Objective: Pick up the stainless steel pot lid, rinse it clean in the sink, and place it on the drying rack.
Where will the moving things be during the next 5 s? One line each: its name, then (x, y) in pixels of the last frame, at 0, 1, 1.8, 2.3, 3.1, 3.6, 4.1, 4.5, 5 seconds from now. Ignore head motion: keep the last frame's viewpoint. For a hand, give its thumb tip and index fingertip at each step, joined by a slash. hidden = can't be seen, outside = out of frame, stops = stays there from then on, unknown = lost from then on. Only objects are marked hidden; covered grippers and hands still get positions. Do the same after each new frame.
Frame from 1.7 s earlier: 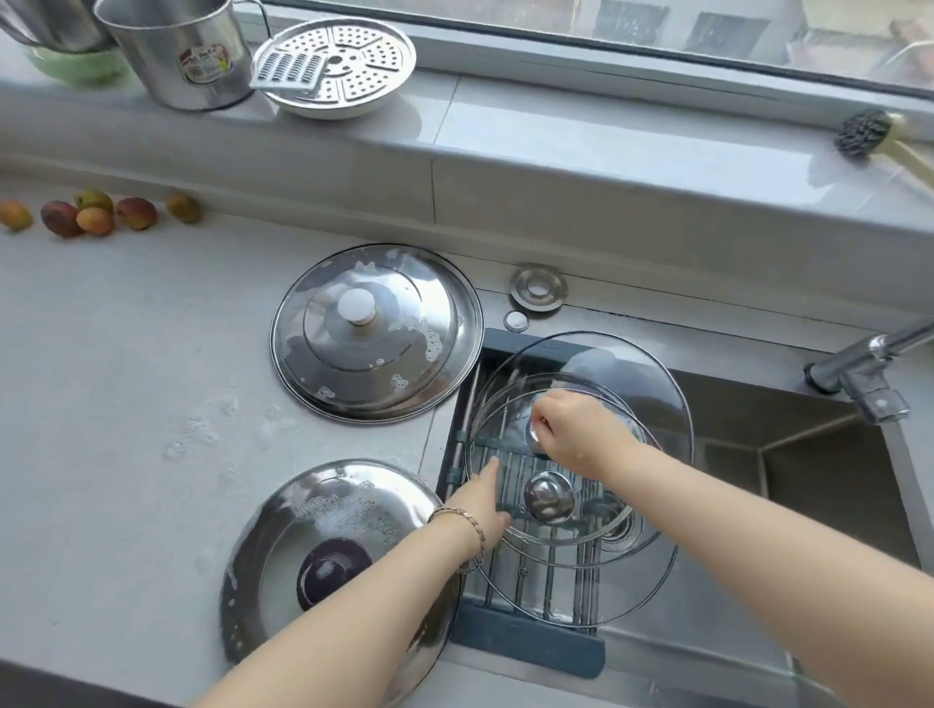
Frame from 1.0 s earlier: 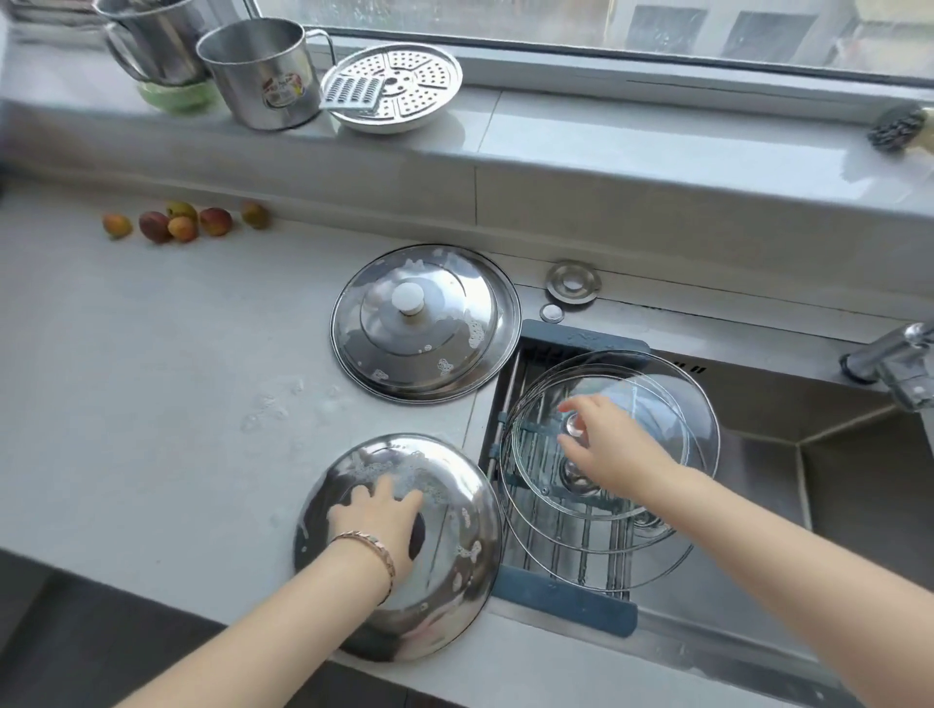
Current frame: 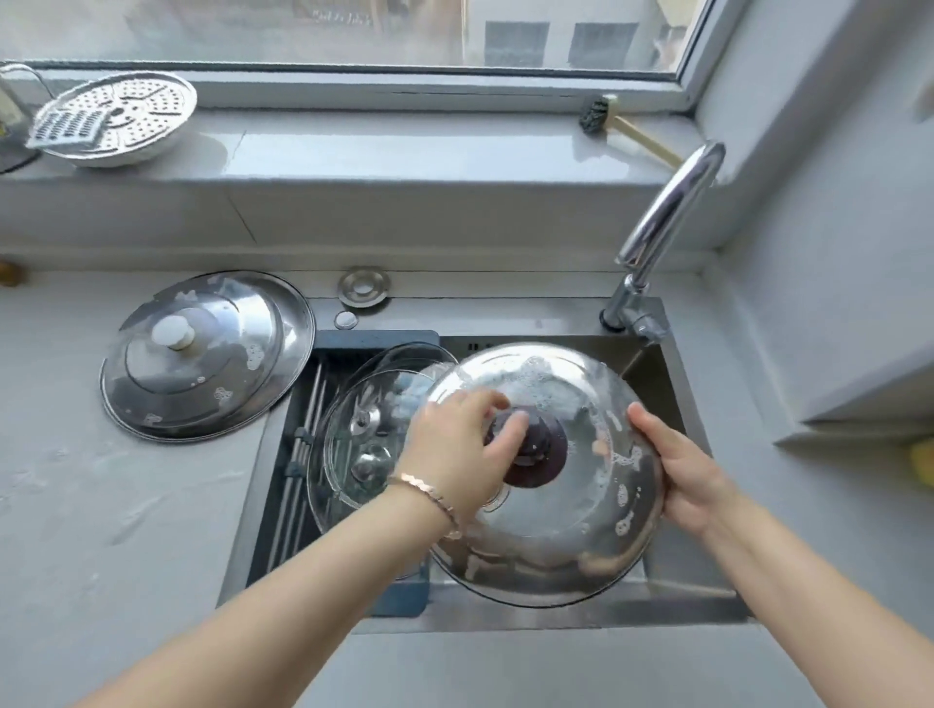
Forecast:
steel lid with glass center and dark purple knob: (537, 470) (558, 397) (567, 390) (544, 390) (527, 376) (522, 377) (569, 417) (604, 411) (582, 417)
chrome faucet handle: (648, 327) (658, 326) (660, 324) (668, 321) stops
left hand: (520, 404)/(510, 396) (538, 350)/(539, 364) (539, 332)/(542, 349) (521, 334)/(517, 350) (489, 333)/(487, 370) (491, 334)/(490, 357) (552, 360)/(552, 372) (540, 328)/(578, 381) (546, 333)/(541, 398)
right hand: (625, 409)/(597, 431) (644, 329)/(631, 369) (647, 340)/(635, 366) (581, 322)/(579, 352) (554, 381)/(561, 360) (580, 366)/(594, 348) (609, 322)/(584, 339) (558, 335)/(528, 310) (585, 288)/(560, 302)

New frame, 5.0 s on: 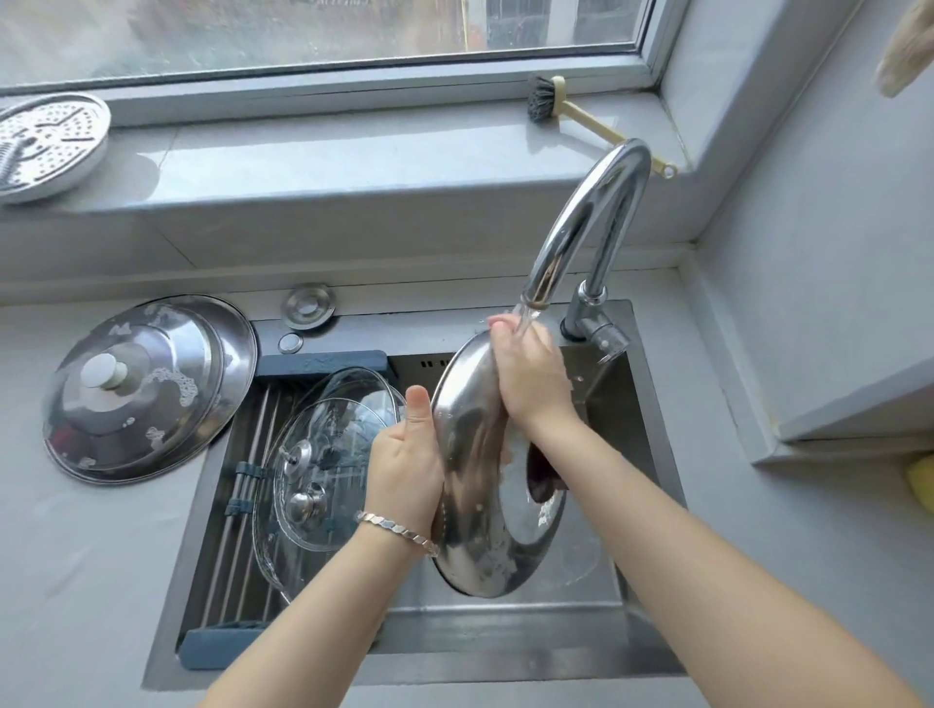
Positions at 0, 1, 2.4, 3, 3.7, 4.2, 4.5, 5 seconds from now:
steel lid with glass center and dark purple knob: (496, 464) (485, 438) (563, 474) (528, 480) (565, 482) (546, 498) (465, 445) (416, 462)
left hand: (424, 387)/(427, 458) (421, 368)/(446, 430) (473, 404)/(512, 419) (404, 427)/(425, 446) (427, 429)/(456, 461) (426, 437)/(430, 478) (400, 401)/(419, 382) (352, 397)/(358, 378)
right hand: (497, 317)/(480, 329) (496, 303)/(477, 320) (615, 448)/(579, 415) (630, 450)/(646, 413) (427, 501)/(430, 408) (465, 457)/(474, 376) (538, 496)/(535, 470) (507, 489)/(510, 453)

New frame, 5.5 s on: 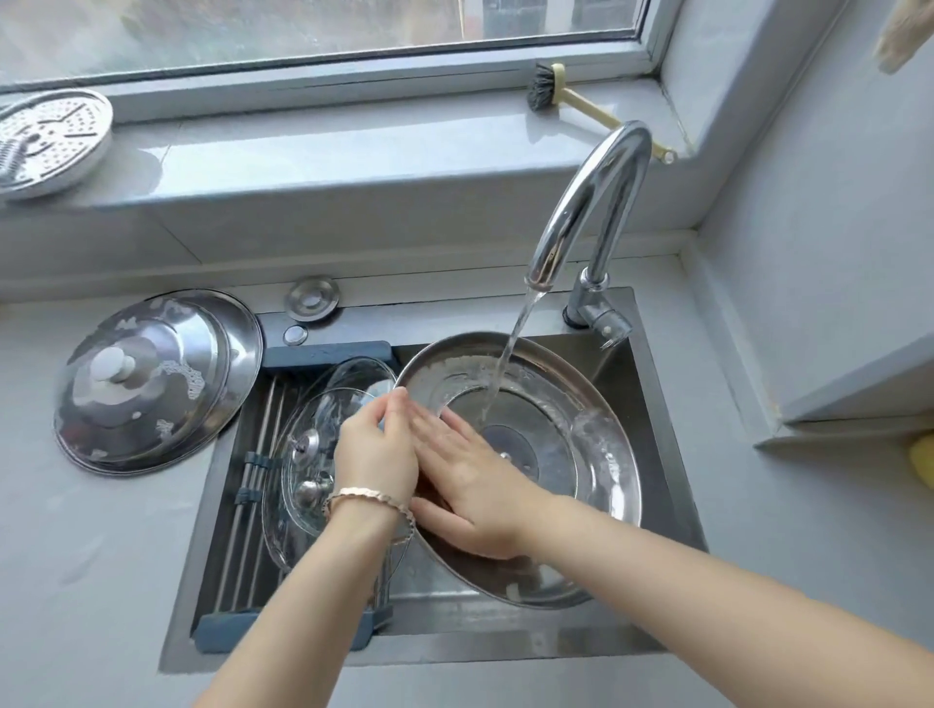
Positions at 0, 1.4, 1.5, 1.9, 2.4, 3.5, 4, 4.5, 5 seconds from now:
steel lid with glass center and dark purple knob: (517, 467) (438, 348) (445, 351) (500, 447) (546, 469) (517, 422) (540, 429) (377, 407) (461, 426)
left hand: (399, 385)/(423, 411) (324, 354)/(318, 343) (328, 358)/(323, 345) (447, 384)/(463, 303) (424, 484)/(432, 454) (483, 393)/(482, 404) (413, 400)/(452, 422) (282, 351)/(323, 365) (458, 331)/(449, 368)
right hand: (399, 493)/(388, 406) (451, 507)/(438, 456) (433, 541)/(412, 485) (518, 455)/(503, 466) (639, 408)/(635, 424) (528, 431)/(542, 450) (658, 371)/(624, 395) (486, 370)/(458, 397) (539, 434)/(530, 449)

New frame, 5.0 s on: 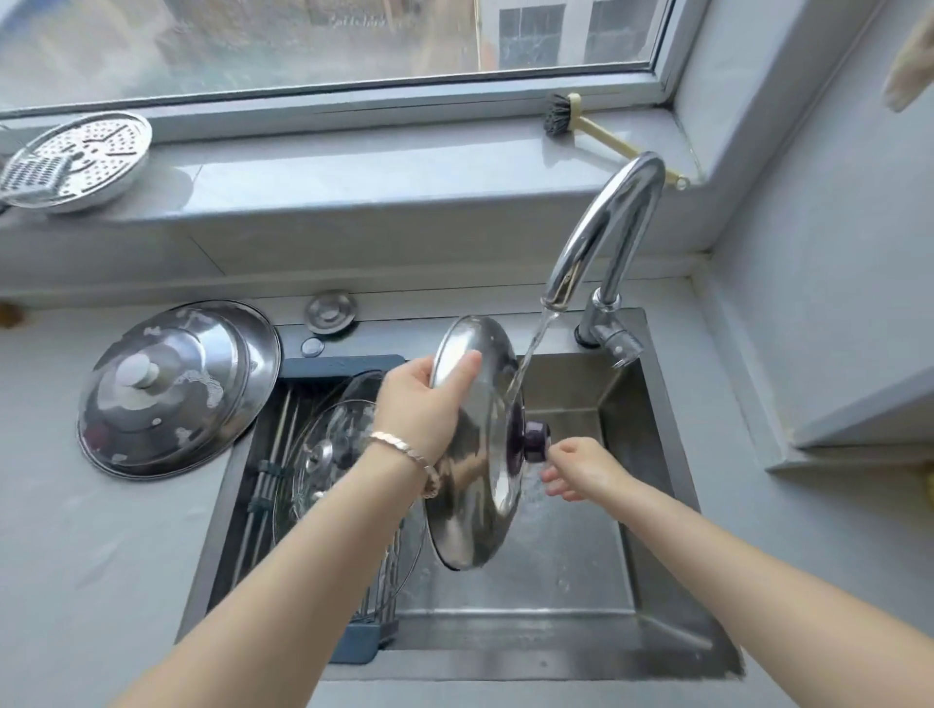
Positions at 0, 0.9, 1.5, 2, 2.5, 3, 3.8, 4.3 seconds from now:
steel lid with glass center and dark purple knob: (476, 441) (468, 476) (485, 469) (483, 498) (347, 440) (361, 456) (344, 460) (345, 459)
left hand: (475, 348)/(465, 384) (484, 408)/(465, 434) (376, 505)/(391, 507) (255, 558)/(262, 562) (171, 547)/(183, 548) (148, 534)/(161, 535) (161, 441)/(146, 447) (154, 445)/(138, 435)
right hand: (550, 451)/(541, 466) (529, 417)/(538, 394) (519, 474)/(527, 455) (488, 499)/(501, 497) (265, 421)/(290, 412) (263, 446)/(303, 424) (275, 433)/(287, 429) (278, 439)/(287, 438)

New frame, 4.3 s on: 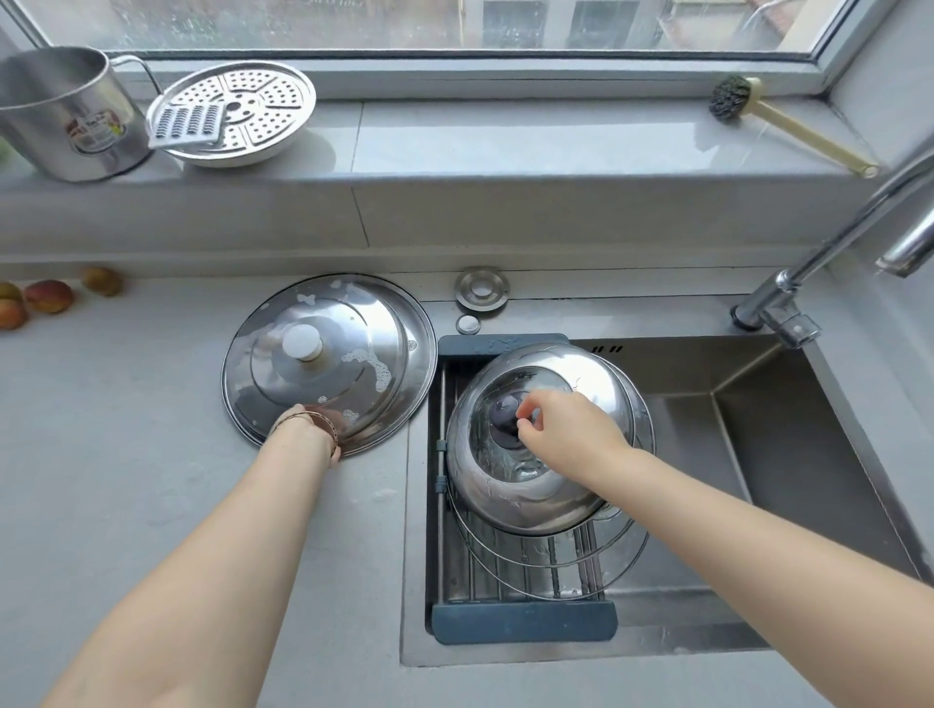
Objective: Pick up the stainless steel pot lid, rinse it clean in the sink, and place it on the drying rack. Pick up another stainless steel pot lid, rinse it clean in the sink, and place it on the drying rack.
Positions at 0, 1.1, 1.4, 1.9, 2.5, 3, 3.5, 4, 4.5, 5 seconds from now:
steel lid with white knob: (320, 361) (501, 293) (687, 360) (753, 409) (746, 415) (739, 416) (740, 404) (748, 415) (756, 418) (758, 430)
chrome faucet handle: (794, 327) (794, 327) (794, 327) (802, 322) (818, 325) (821, 326) (882, 316) (882, 316) (873, 320) (858, 321)
left hand: (338, 423)/(326, 413) (493, 291)/(473, 254) (726, 318)/(703, 302) (802, 364)/(788, 357) (792, 368)/(783, 361) (782, 364)/(761, 358) (766, 324)/(799, 371) (809, 344)/(805, 405) (781, 341)/(768, 403) (751, 353)/(772, 409)
right hand: (524, 414)/(518, 414) (666, 394)/(650, 392) (807, 398)/(801, 414) (809, 315)/(803, 364) (799, 336)/(805, 358) (800, 336)/(796, 360) (771, 293)/(745, 276) (787, 293)/(755, 291) (796, 328)/(808, 366) (809, 347)/(803, 365)

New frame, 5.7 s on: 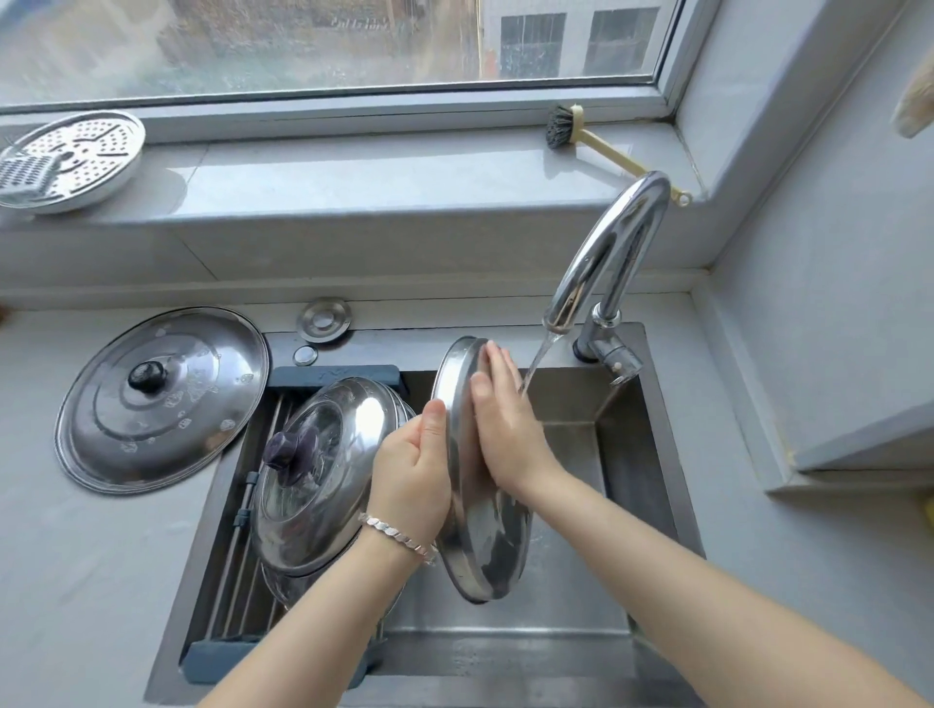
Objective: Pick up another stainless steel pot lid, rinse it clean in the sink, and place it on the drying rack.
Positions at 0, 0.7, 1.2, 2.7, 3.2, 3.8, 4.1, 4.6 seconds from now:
steel lid with white knob: (482, 470) (492, 488) (497, 446) (415, 406) (519, 515) (472, 478) (458, 477) (476, 489)
left hand: (432, 398)/(429, 457) (451, 423)/(437, 483) (442, 403)/(442, 485) (319, 405)/(378, 417) (426, 397)/(436, 445) (365, 406)/(376, 447) (346, 405)/(367, 441) (376, 401)/(378, 461)
right hand: (475, 369)/(489, 339) (497, 349)/(480, 354) (540, 346)/(521, 359) (480, 450)/(469, 419) (499, 356)/(472, 370) (498, 395)/(517, 417) (494, 383)/(502, 427) (525, 409)/(519, 447)

